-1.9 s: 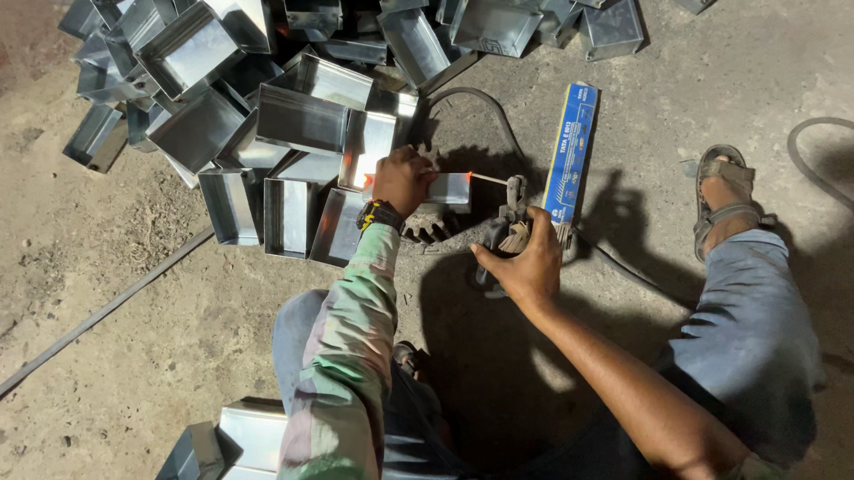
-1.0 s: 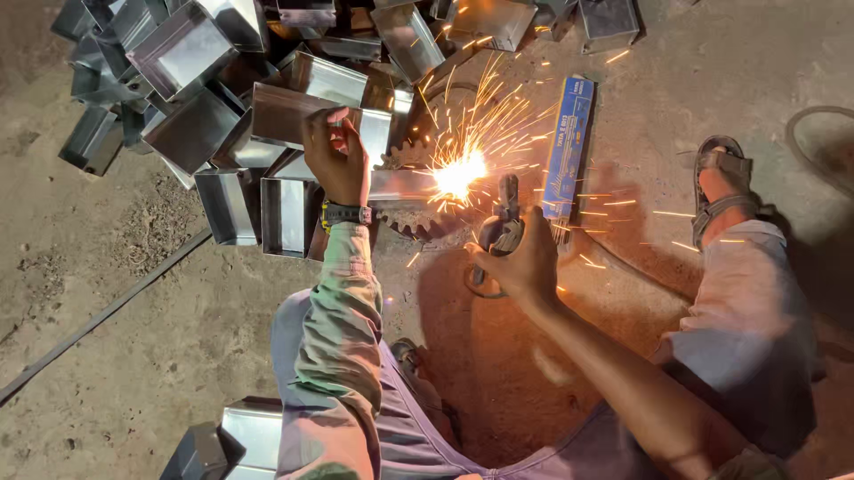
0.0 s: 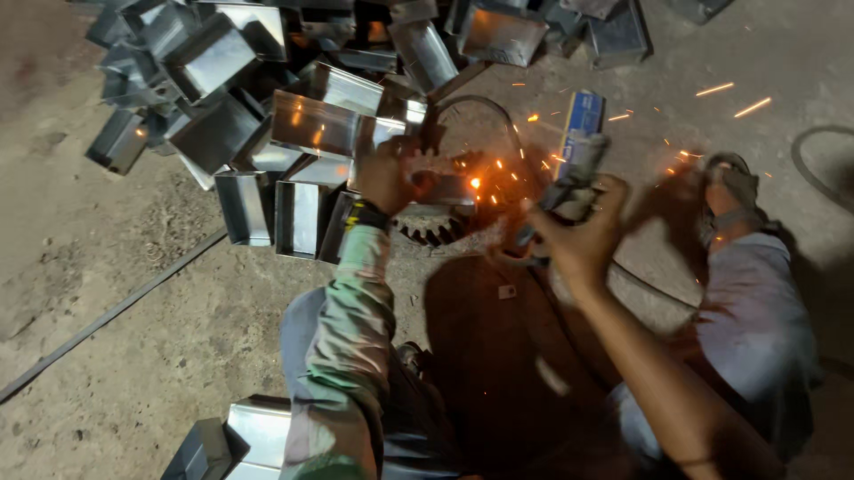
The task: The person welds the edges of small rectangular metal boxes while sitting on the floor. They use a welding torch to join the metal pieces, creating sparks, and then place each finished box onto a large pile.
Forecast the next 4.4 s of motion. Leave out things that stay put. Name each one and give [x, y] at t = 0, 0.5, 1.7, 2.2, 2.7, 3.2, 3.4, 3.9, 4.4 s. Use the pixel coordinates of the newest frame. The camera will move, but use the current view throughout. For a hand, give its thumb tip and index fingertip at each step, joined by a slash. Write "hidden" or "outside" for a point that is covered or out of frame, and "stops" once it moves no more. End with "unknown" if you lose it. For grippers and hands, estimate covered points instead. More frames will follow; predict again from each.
welding electrode holder: [566, 187] [616, 191] hidden hidden [575, 222] [553, 219] [539, 211] [528, 220] [520, 219]
small rectangular metal box: [430, 189] [444, 209] hidden hidden hidden hidden hidden hidden hidden
small rectangular metal box: [198, 452] [198, 452] [198, 452] [204, 440] [209, 321] [438, 167] [442, 173] [443, 165] [443, 165]
left hand: [432, 177]/[416, 144] [441, 222]/[453, 196] [332, 416]/[323, 403] [243, 411]/[221, 415] [198, 297]/[201, 309] [394, 150]/[395, 159] [391, 154]/[392, 170] [303, 159]/[291, 162] [314, 155]/[302, 154]
right hand: [529, 206]/[591, 183] [586, 200]/[646, 185] unknown

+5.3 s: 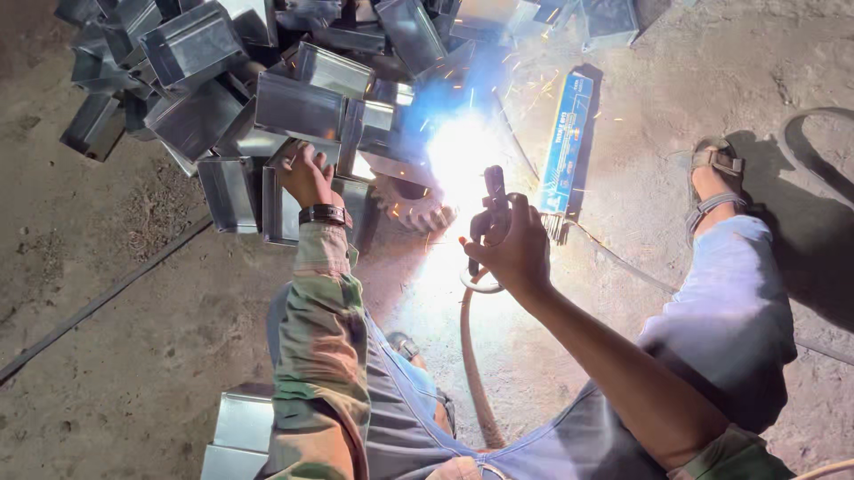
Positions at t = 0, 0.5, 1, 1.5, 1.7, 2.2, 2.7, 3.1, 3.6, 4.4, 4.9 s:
welding electrode holder: [494, 213] [503, 201] [504, 205] [492, 209] [493, 210] [494, 213] [492, 212] [512, 199] [502, 205] [490, 210] [484, 213]
small rectangular metal box: [404, 159] [412, 162] [399, 158] [414, 174] [413, 177] [413, 177] [413, 177] [416, 173] [414, 187] [411, 158] [398, 156]
left hand: [308, 146]/[296, 146] [369, 142]/[353, 140] [403, 144]/[399, 135] [422, 160]/[417, 155] [387, 132]/[387, 125] [339, 107]/[337, 104] [361, 112]/[356, 110] [415, 189]/[415, 152] [428, 187]/[413, 163] [400, 156]/[394, 147] [320, 119]/[319, 113]
right hand: [467, 242]/[495, 207] [472, 221]/[517, 181] [471, 221]/[522, 190] [463, 231]/[513, 196] [463, 232]/[513, 196] [460, 234]/[508, 200] [462, 234]/[502, 203] [476, 214]/[529, 189] [468, 223]/[524, 190] [465, 236]/[508, 196] [458, 240]/[496, 200]

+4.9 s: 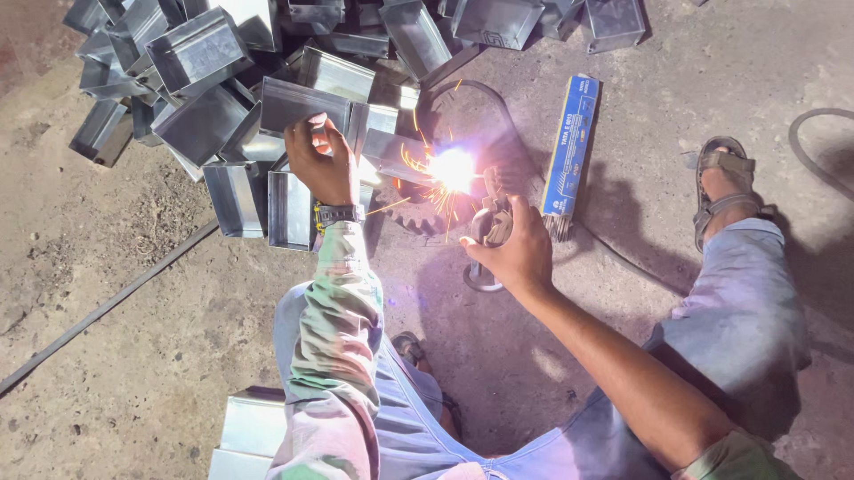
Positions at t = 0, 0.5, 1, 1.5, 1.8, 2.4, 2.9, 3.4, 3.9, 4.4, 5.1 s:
welding electrode holder: [492, 216] [493, 216] [507, 207] [507, 213] [503, 215] [499, 220] [501, 221] [500, 222] [502, 222] [620, 195] [655, 188]
small rectangular metal box: [404, 159] [404, 159] [412, 162] [426, 183] [429, 182] [422, 184] [422, 184] [422, 184] [422, 184] [431, 189] [329, 10]
left hand: [327, 124]/[326, 118] [331, 126]/[329, 120] [392, 155]/[378, 155] [432, 164]/[426, 163] [436, 167]/[428, 160] [363, 112]/[360, 111] [361, 112]/[358, 111] [359, 113]/[353, 115] [362, 113]/[357, 113] [432, 201]/[418, 169] [296, 41]/outside
right hand: [466, 243]/[504, 203] [465, 246]/[502, 211] [475, 228]/[518, 196] [474, 232]/[526, 200] [472, 235]/[525, 201] [466, 240]/[519, 203] [467, 241]/[513, 213] [466, 243]/[514, 214] [465, 238]/[511, 209] [639, 154]/[622, 171] [662, 155]/[663, 163]

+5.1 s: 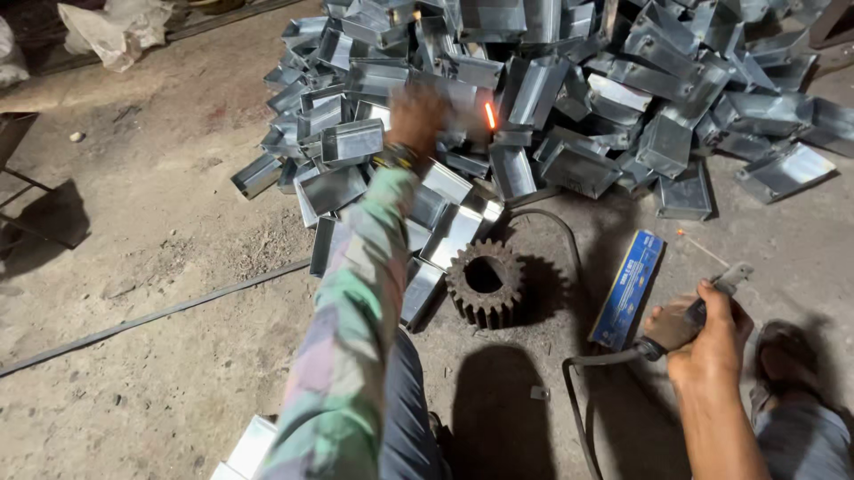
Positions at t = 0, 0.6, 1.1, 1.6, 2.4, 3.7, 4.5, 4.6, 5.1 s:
welding electrode holder: [694, 313] [675, 310] [654, 321] [636, 330] [630, 308] [563, 302] stops
small rectangular metal box: hidden [335, 469] [335, 469] [346, 396] [324, 306] [504, 228] stops
left hand: [426, 121]/[447, 84] [335, 412]/[307, 397] [320, 425]/[309, 405] [364, 359]/[361, 345] [356, 293]/[342, 286] [412, 210]/[401, 208] [396, 201]/[381, 198] stops
right hand: [704, 285]/[705, 293] [685, 277]/[688, 287] unknown

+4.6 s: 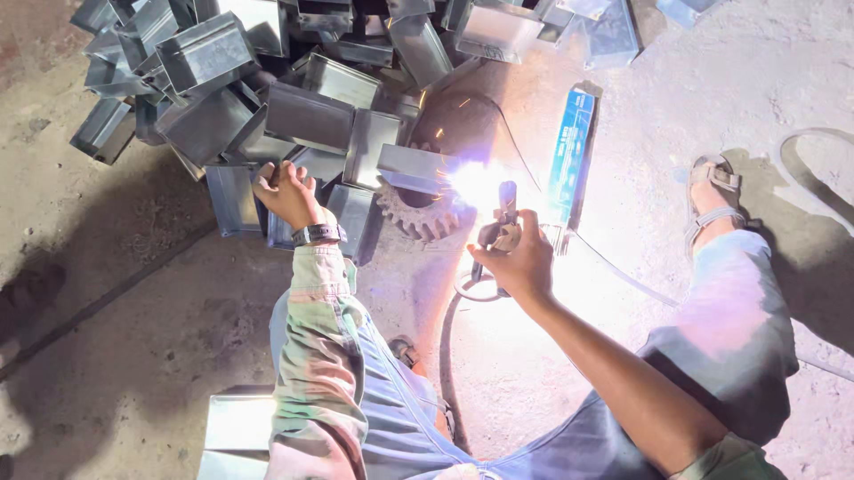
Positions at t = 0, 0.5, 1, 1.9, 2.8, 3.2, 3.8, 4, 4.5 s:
welding electrode holder: [502, 228] [507, 230] [505, 230] [509, 224] [498, 227] [502, 230] [514, 219] [519, 228] [528, 227]
small rectangular metal box: [423, 171] [423, 171] [423, 171] [429, 167] [432, 187] [432, 187] [432, 187] [446, 194] [454, 205]
left hand: [290, 164]/[271, 164] [299, 164]/[277, 164] [316, 163]/[298, 161] [419, 159]/[416, 153] [362, 117]/[359, 114] [360, 116]/[357, 113] [419, 159]/[406, 130] [458, 197]/[449, 163] [477, 213]/[461, 188]
right hand: [471, 247]/[510, 219] [478, 249]/[510, 222] [475, 247]/[510, 220] [477, 237]/[525, 213] [466, 243]/[509, 218] [469, 244]/[509, 221] [479, 232]/[523, 212] [495, 232]/[541, 212] [503, 235]/[552, 203]

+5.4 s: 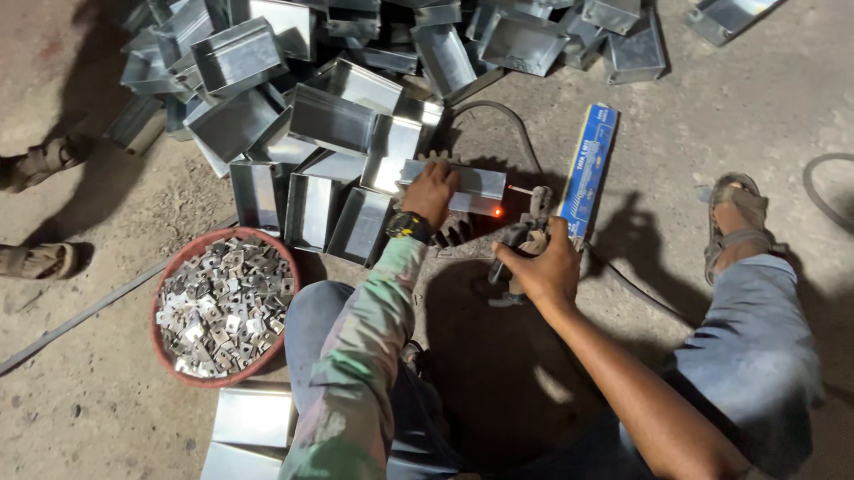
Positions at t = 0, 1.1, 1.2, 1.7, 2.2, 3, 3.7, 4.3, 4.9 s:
welding electrode holder: [526, 232] [523, 235] [523, 236] [534, 225] [530, 229] [514, 239] [510, 244] [512, 246] [689, 214]
small rectangular metal box: [454, 187] [450, 183] [450, 183] [448, 185] [441, 174] [453, 198] [446, 198] [446, 198] [458, 215]
left hand: [447, 193]/[455, 177] [374, 134]/[375, 122] [377, 137]/[376, 127] [419, 174]/[409, 181] [437, 169]/[431, 169] [450, 175]/[447, 158] [400, 127]/[396, 126] [399, 128]/[395, 126] [447, 226]/[462, 194]
right hand: [496, 246]/[541, 224] [494, 251]/[530, 230] [492, 251]/[531, 229] [504, 238]/[540, 219] [498, 243]/[535, 227] [482, 257]/[528, 232] [479, 260]/[518, 238] [480, 262]/[520, 241] [718, 182]/[698, 194]

